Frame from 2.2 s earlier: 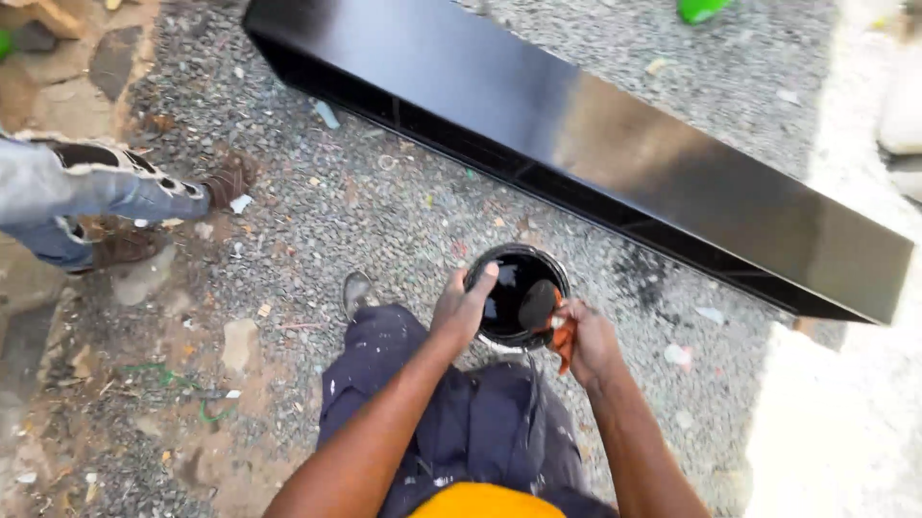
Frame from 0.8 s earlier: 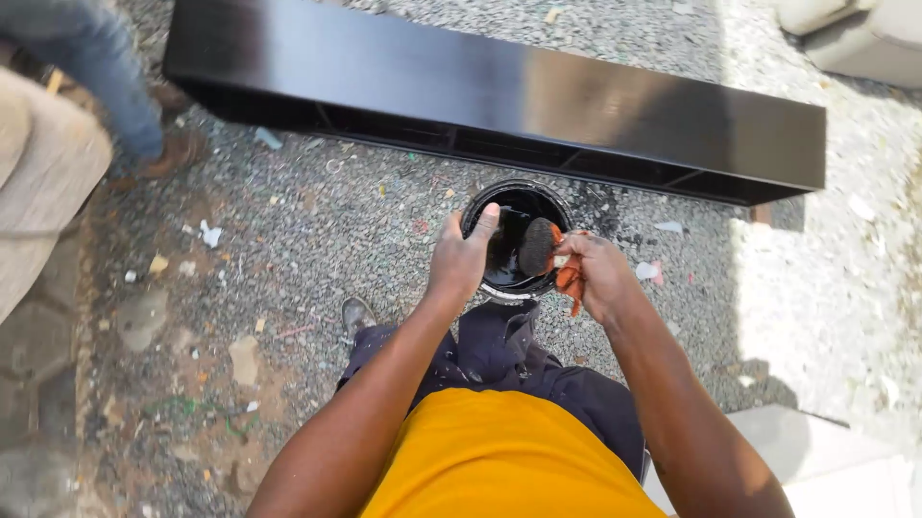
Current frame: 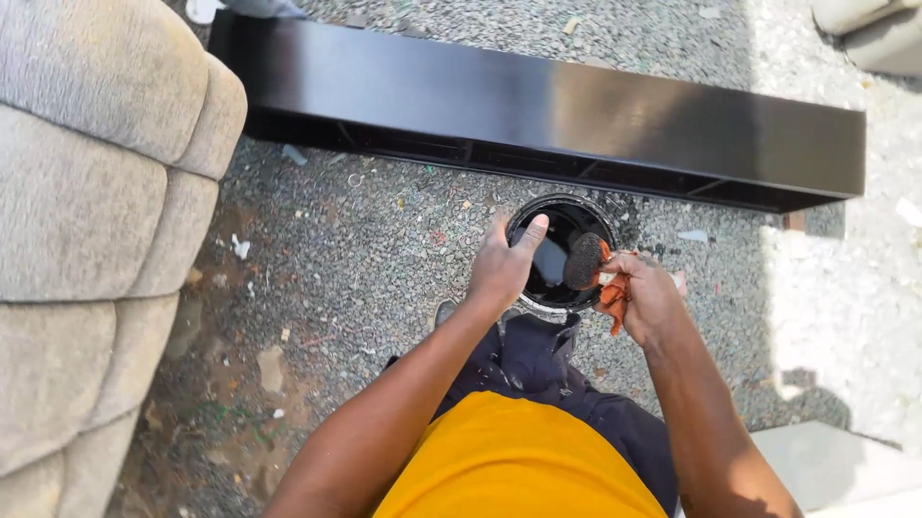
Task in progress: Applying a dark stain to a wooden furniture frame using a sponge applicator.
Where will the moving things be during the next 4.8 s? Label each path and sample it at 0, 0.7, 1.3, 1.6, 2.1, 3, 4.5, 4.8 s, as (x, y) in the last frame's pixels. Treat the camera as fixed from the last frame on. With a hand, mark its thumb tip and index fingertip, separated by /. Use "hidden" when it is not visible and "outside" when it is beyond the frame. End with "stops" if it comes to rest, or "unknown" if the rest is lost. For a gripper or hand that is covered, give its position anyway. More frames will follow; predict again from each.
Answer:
black can of dark stain: (559, 255) (806, 299) outside outside outside (858, 366) (453, 389) (384, 358)
sponge applicator with orange cloth grip: (595, 269) (816, 328) outside outside outside (875, 350) (483, 358) (420, 330)
left hand: (548, 213)/(510, 224) (842, 261)/(760, 252) outside/(896, 208) outside/(901, 186) outside/(890, 250) (869, 370)/(790, 370) (411, 419)/(404, 423) (328, 387)/(332, 392)
right hand: (609, 272)/(607, 266) (832, 332)/(837, 330) outside outside outside (884, 346)/(881, 338) (486, 349)/(492, 351) (424, 323)/(426, 317)

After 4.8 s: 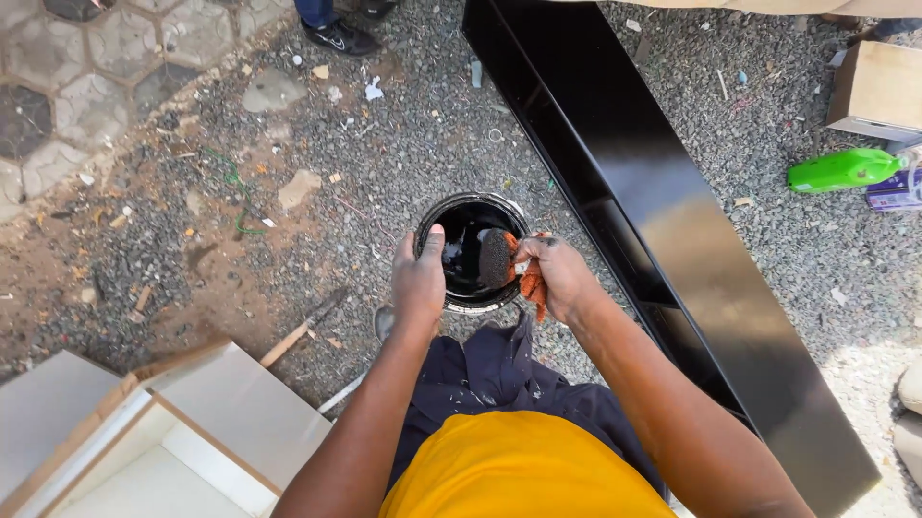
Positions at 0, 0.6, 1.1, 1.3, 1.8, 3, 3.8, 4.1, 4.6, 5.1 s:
black can of dark stain: (473, 252) (364, 168) (308, 115) (307, 82) outside outside (476, 91) (477, 87) (502, 39) (502, 39)
sponge applicator with orange cloth grip: (509, 263) (408, 192) (357, 138) (352, 100) (392, 1) (455, 14) (453, 122) (457, 114) (491, 12) outside
left hand: (436, 224)/(410, 235) (310, 99)/(305, 123) (230, 38)/(239, 71) (238, 8)/(245, 43) outside outside (499, 66)/(487, 69) (489, 63)/(483, 71) outside outside
right hand: (519, 261)/(522, 260) (419, 188)/(426, 192) (366, 131)/(372, 136) (359, 92)/(366, 102) outside/(403, 5) (464, 22)/(460, 25) (453, 127)/(451, 127) (459, 119)/(457, 120) (489, 15)/(495, 18) (511, 0)/(511, 3)

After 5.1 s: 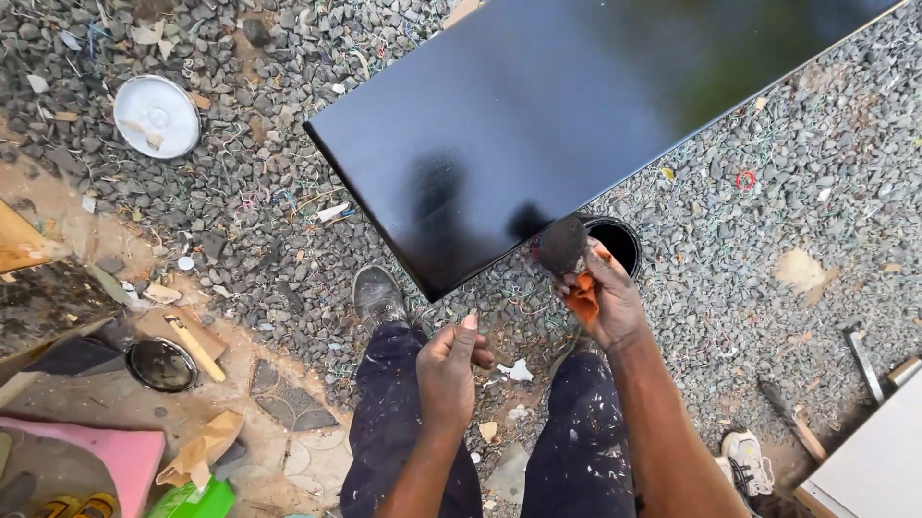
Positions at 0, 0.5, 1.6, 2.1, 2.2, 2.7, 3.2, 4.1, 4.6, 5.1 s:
sponge applicator with orange cloth grip: (569, 259) (544, 241) (605, 178) (595, 187) (694, 126) (383, 299) (713, 89) (684, 85) (396, 284) (599, 255)
left hand: (472, 325)/(486, 345) (483, 351)/(491, 336) (565, 333)/(569, 322) (569, 306)/(575, 297) (567, 304)/(570, 294) (603, 287)/(609, 274) (581, 278)/(584, 263) (551, 268)/(559, 255) (539, 315)/(549, 301) (569, 333)/(561, 321)
right hand: (583, 256)/(574, 250) (539, 240)/(552, 223) (605, 187)/(600, 192) (606, 199)/(596, 203) (697, 143)/(688, 143) (394, 308)/(394, 299) (711, 95)/(720, 85) (682, 89)/(690, 83) (398, 293)/(411, 276) (596, 263)/(593, 259)

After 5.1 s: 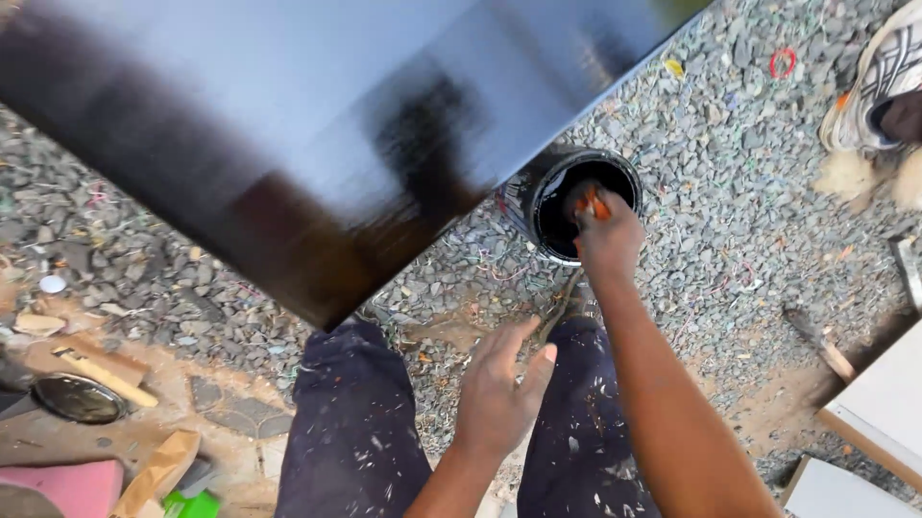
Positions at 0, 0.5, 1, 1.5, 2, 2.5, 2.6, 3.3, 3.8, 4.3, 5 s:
sponge applicator with orange cloth grip: (588, 204) (575, 186) (574, 219) (576, 220) (580, 224) (450, 94) (393, 29) outside (201, 261) outside outside
left hand: (545, 352)/(536, 323) (551, 332)/(538, 312) (543, 325)/(530, 305) (529, 320)/(520, 302) (527, 307)/(528, 295) outside/(75, 229) outside/(13, 183) outside outside outside outside
right hand: (584, 217)/(580, 211) (580, 196)/(572, 193) (578, 214)/(575, 203) (587, 207)/(588, 210) (591, 215)/(594, 219) (474, 107)/(476, 69) (372, 58)/(403, 34) outside (226, 245)/(233, 253) outside outside

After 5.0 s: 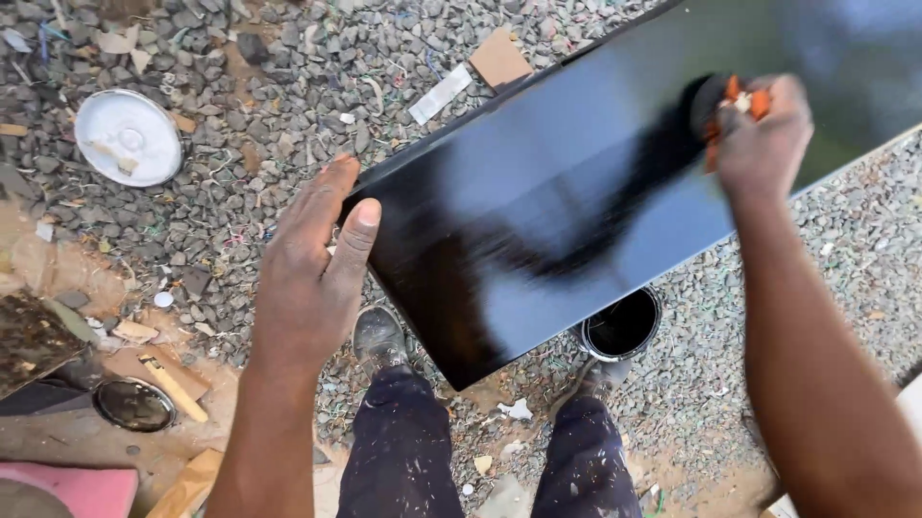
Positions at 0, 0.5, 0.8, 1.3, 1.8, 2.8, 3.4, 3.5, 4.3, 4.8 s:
sponge applicator with orange cloth grip: (723, 107) (574, 161) (610, 126) (697, 30) (591, 140) (405, 334) (624, 416) (652, 431) (681, 441) (695, 347)
left hand: (369, 208)/(350, 161) (364, 161)/(351, 122) (325, 158)/(318, 130) (316, 144)/(312, 129) (314, 109)/(320, 81) (214, 469)/(256, 408) (565, 473)/(560, 436) (610, 466)/(606, 432) (637, 517)/(616, 477) (639, 512)/(614, 470)
right hand: (711, 119)/(731, 103) (581, 173)/(574, 184) (601, 140)/(600, 143) (687, 44)/(691, 54) (349, 234)/(357, 239) (410, 347)/(409, 335) (631, 419)/(627, 409) (659, 438)/(653, 425) (696, 447)/(685, 430) (713, 354)/(697, 338)

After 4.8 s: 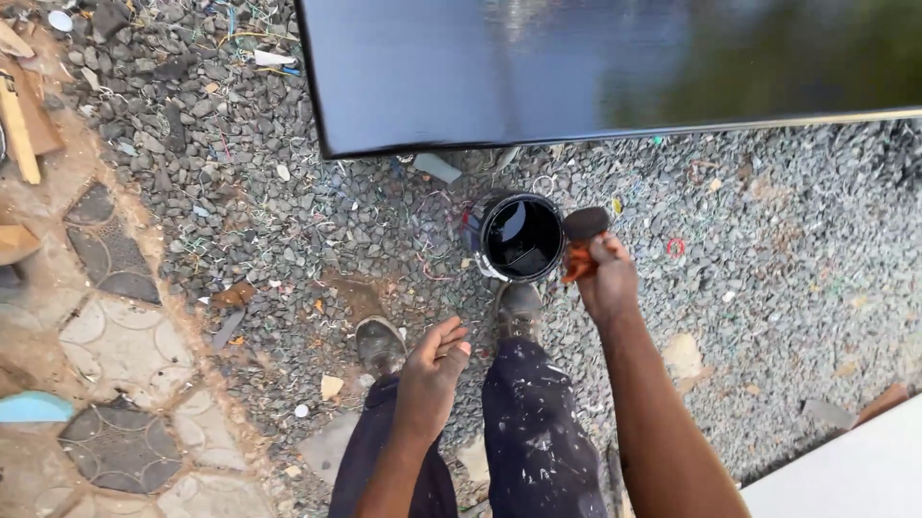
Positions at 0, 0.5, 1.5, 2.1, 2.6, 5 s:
sponge applicator with orange cloth grip: (583, 235) (569, 159) (516, 171) (765, 145) (885, 134) outside
left hand: (464, 342)/(458, 315) (480, 315)/(478, 291) (447, 271)/(454, 259) outside/(887, 185) outside outside
right hand: (598, 243)/(588, 229) (571, 151)/(574, 154) (523, 173)/(527, 168) (773, 151)/(772, 145) (890, 141)/(891, 140) outside

